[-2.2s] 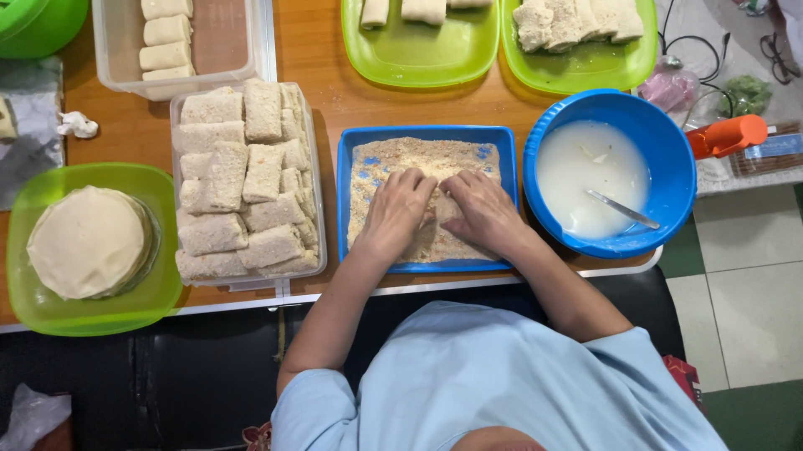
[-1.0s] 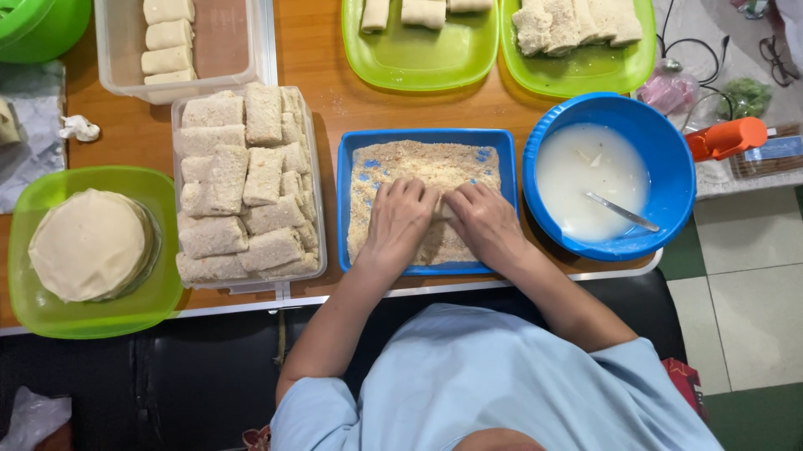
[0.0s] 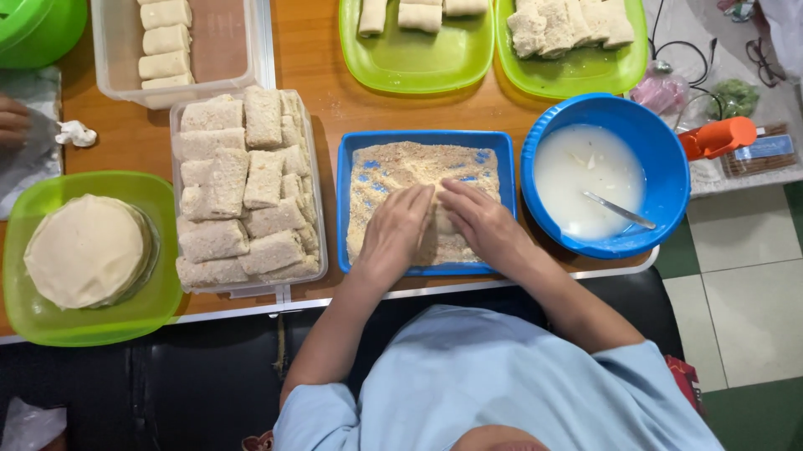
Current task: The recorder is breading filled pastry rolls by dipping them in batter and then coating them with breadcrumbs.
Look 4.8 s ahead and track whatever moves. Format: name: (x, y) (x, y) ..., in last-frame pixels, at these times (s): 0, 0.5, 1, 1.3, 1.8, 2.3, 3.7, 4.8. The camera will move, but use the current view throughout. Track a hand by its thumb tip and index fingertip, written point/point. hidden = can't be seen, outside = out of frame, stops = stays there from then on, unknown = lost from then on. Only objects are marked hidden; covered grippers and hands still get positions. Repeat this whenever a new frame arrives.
left hand: (426, 212)/(430, 183) (425, 227)/(434, 186) (431, 230)/(434, 191) (427, 222)/(431, 186) (432, 223)/(434, 200) (441, 220)/(437, 199) (426, 212)/(434, 195) (438, 224)/(442, 207)
right hand: (450, 219)/(441, 193) (449, 240)/(443, 197) (462, 229)/(452, 192) (463, 233)/(454, 197) (457, 227)/(450, 198) (459, 221)/(455, 195) (456, 225)/(445, 193) (456, 240)/(451, 203)

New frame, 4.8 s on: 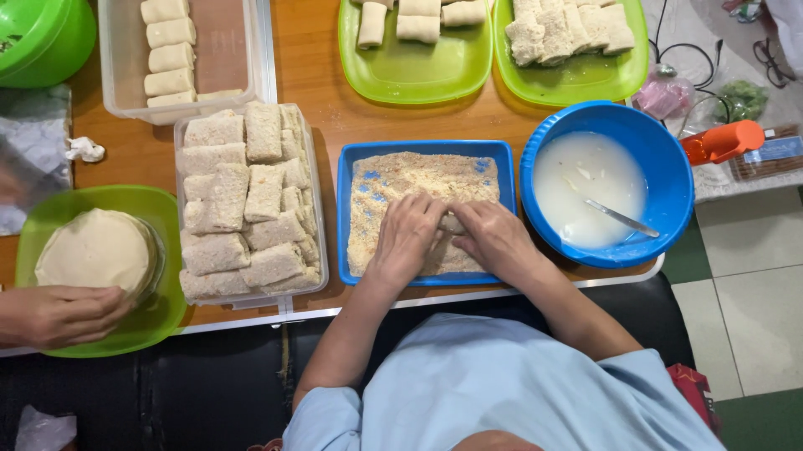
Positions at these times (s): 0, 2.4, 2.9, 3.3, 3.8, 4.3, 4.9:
breadcrumb-coated pastry roll: (449, 222) hidden hidden hidden (554, 91) stops
left hand: (438, 227)/(442, 210) (431, 221)/(427, 189) (434, 219)/(428, 187) (436, 218)/(429, 185) (427, 211)/(420, 183) (425, 225)/(424, 219) (416, 234)/(425, 192)

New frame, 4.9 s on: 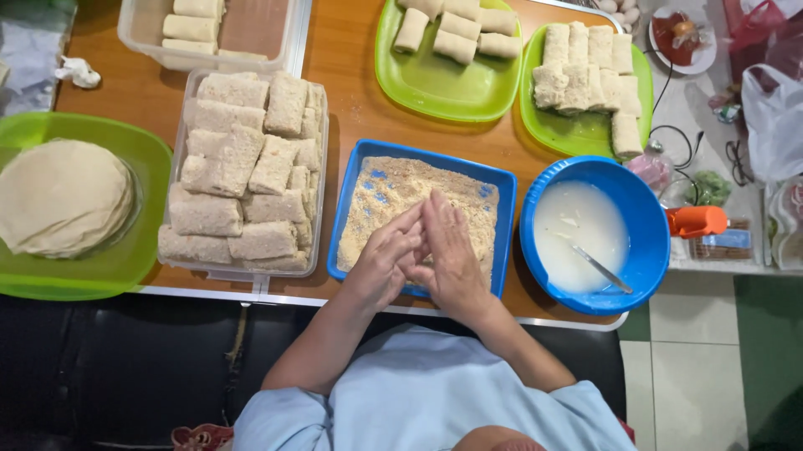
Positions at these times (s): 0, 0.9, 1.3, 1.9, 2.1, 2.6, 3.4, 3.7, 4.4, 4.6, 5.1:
left hand: (415, 238)/(427, 198) (436, 238)/(436, 222) (415, 219)/(431, 192) (405, 213)/(434, 198) (418, 231)/(434, 196) (422, 224)/(429, 211) (417, 239)/(424, 198) (429, 241)/(424, 227) (421, 245)/(426, 194) (420, 240)/(428, 200) (445, 267)/(448, 246)
right hand: (405, 272)/(427, 204) (442, 240)/(447, 222) (443, 242)/(434, 214) (405, 278)/(415, 216) (423, 242)/(430, 197) (448, 240)/(440, 218) (413, 253)/(438, 198) (432, 247)/(433, 232) (409, 269)/(430, 206) (407, 269)/(429, 210) (431, 258)/(436, 213)

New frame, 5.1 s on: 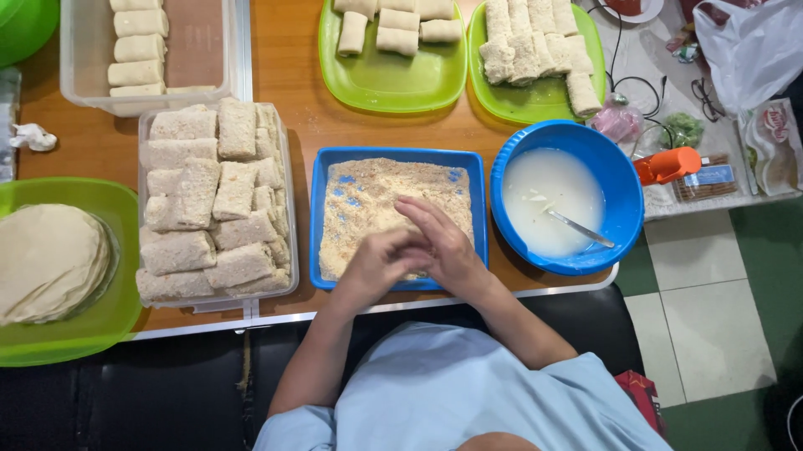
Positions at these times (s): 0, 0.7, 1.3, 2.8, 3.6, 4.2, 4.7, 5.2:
plain pastry roll: (353, 34) (353, 34) (353, 34) (353, 34) (363, 45) (363, 47) hidden hidden
left hand: (423, 256)/(422, 236) (416, 253)/(416, 245) (402, 240)/(408, 201) (424, 238)/(411, 201) (454, 290)/(452, 237) (447, 283)/(432, 272) (448, 279)/(433, 261) (443, 278)/(433, 264)
right hand: (406, 249)/(402, 204) (412, 247)/(406, 228) (388, 291)/(372, 239) (456, 77)/(441, 79) (359, 43)/(354, 40) (364, 43)/(358, 42) unknown

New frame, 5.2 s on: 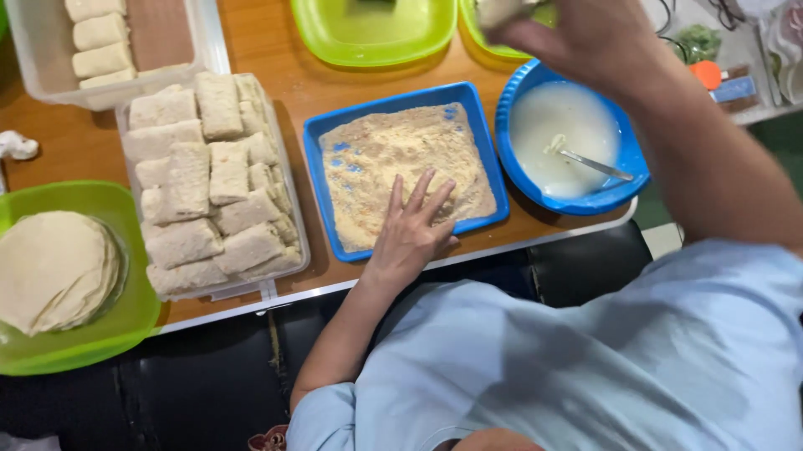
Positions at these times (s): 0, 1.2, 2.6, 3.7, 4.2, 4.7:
plain pastry roll: hidden (574, 164) hidden (550, 126) (550, 126) (538, 128)
metal fork: (595, 164) hidden (603, 120) (623, 120) (619, 130) (581, 144)
left hand: (456, 245)/(444, 231) (562, 183)/(560, 150) (534, 118)/(523, 125) (530, 85)/(518, 90) (513, 86)/(507, 88) (503, 91)/(500, 92)

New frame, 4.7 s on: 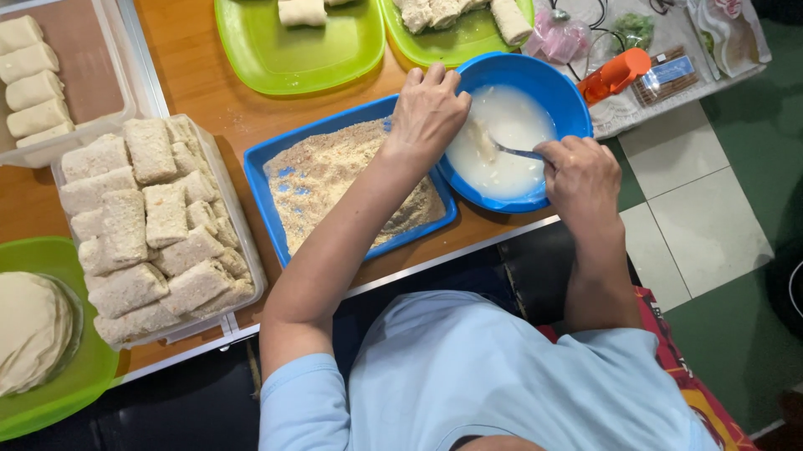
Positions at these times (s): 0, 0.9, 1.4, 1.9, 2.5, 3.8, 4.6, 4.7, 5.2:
plain pastry roll: (482, 142) (488, 168) (488, 168) (488, 168) (520, 159) (520, 118) (504, 116) (504, 116) (490, 113)
metal fork: (523, 153) (553, 128) (539, 144) (533, 185) (529, 154) (573, 138) (571, 147) (570, 144) (530, 130)
right hand: (548, 158)/(541, 150) (579, 137)/(572, 133) (572, 152)/(566, 147) (576, 186)/(565, 179) (559, 162)/(551, 155) (607, 145)/(600, 141) (604, 148)/(600, 149) (593, 144)/(591, 146) (547, 132)/(547, 130)

